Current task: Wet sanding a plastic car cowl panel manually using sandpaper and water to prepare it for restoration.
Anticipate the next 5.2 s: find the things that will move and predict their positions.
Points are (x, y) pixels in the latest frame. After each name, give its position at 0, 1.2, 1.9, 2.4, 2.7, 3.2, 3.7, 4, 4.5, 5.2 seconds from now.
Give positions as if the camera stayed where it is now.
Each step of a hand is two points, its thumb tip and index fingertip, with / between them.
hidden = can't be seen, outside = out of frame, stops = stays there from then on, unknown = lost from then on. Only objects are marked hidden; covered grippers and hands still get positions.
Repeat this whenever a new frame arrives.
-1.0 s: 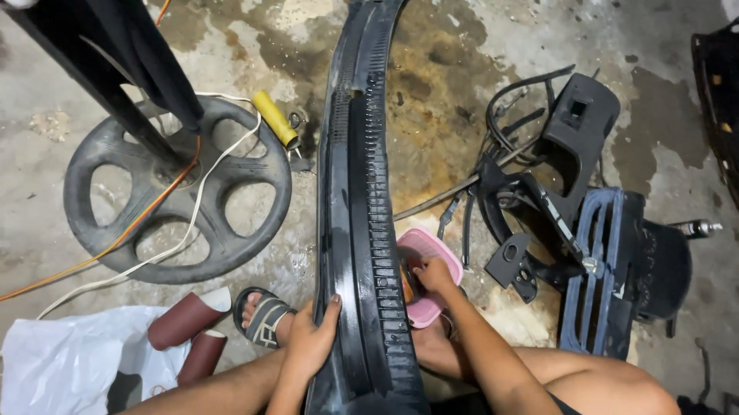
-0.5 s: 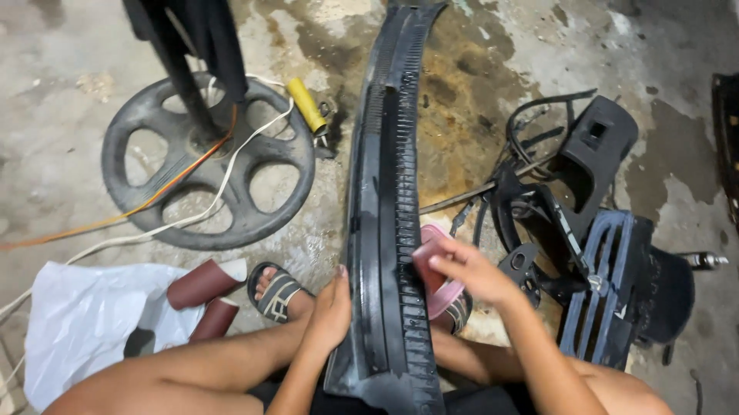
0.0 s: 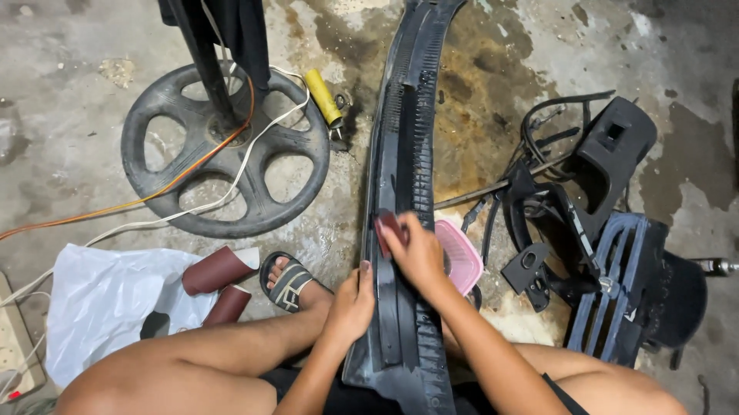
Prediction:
long black plastic cowl panel: (402, 190) (401, 186) (396, 202) (398, 202) (397, 203) (397, 206) (399, 205) (397, 205) (404, 201) (441, 166)
folded red-brown sandpaper piece: (388, 231) (383, 302) (374, 337) (379, 347) (384, 357) (394, 321) (424, 304) (412, 301) (456, 266) (471, 218)
left hand: (365, 261)/(375, 282) (353, 259)/(379, 289) (346, 255)/(361, 302) (352, 256)/(368, 301) (352, 257)/(372, 292) (353, 259)/(363, 300) (354, 257)/(372, 297) (357, 258)/(370, 294) (360, 256)/(376, 261) (319, 251)/(370, 248)
right hand: (383, 231)/(396, 229) (383, 300)/(401, 314) (373, 340)/(393, 358) (378, 347)/(401, 366) (379, 357)/(406, 372) (393, 326)/(421, 349) (423, 306)/(420, 293) (420, 310)/(415, 292) (468, 273)/(444, 254) (479, 212)/(453, 189)

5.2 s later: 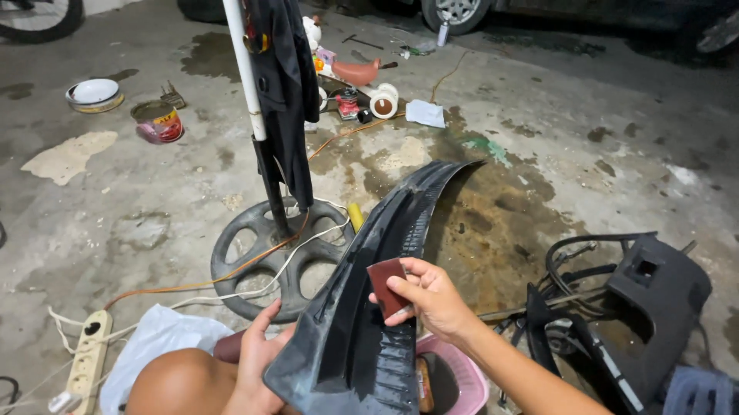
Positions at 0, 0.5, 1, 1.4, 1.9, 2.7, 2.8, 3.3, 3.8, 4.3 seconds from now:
long black plastic cowl panel: (379, 254) (372, 275) (349, 259) (344, 251) (357, 242) (352, 257) (353, 251) (361, 243) (355, 246) (355, 254)
folded red-brown sandpaper piece: (389, 288) (361, 323) (317, 338) (321, 350) (344, 287) (367, 239) (335, 302) (341, 280) (342, 275) (338, 288)
left hand: (281, 300)/(321, 308) (321, 328)/(328, 309) (297, 322)/(318, 280) (292, 323)/(313, 282) (295, 322)/(327, 276) (295, 322)/(324, 277) (293, 324)/(320, 280) (291, 325)/(314, 280) (299, 305)/(307, 293) (314, 305)/(312, 291)
right hand: (389, 281)/(380, 268) (383, 332)/(362, 323) (332, 346)/(316, 336) (337, 360)/(320, 351) (358, 309)/(340, 292) (376, 265)/(358, 255) (357, 310)/(335, 304) (366, 294)/(339, 287) (360, 289)/(342, 275) (362, 295)/(335, 297)

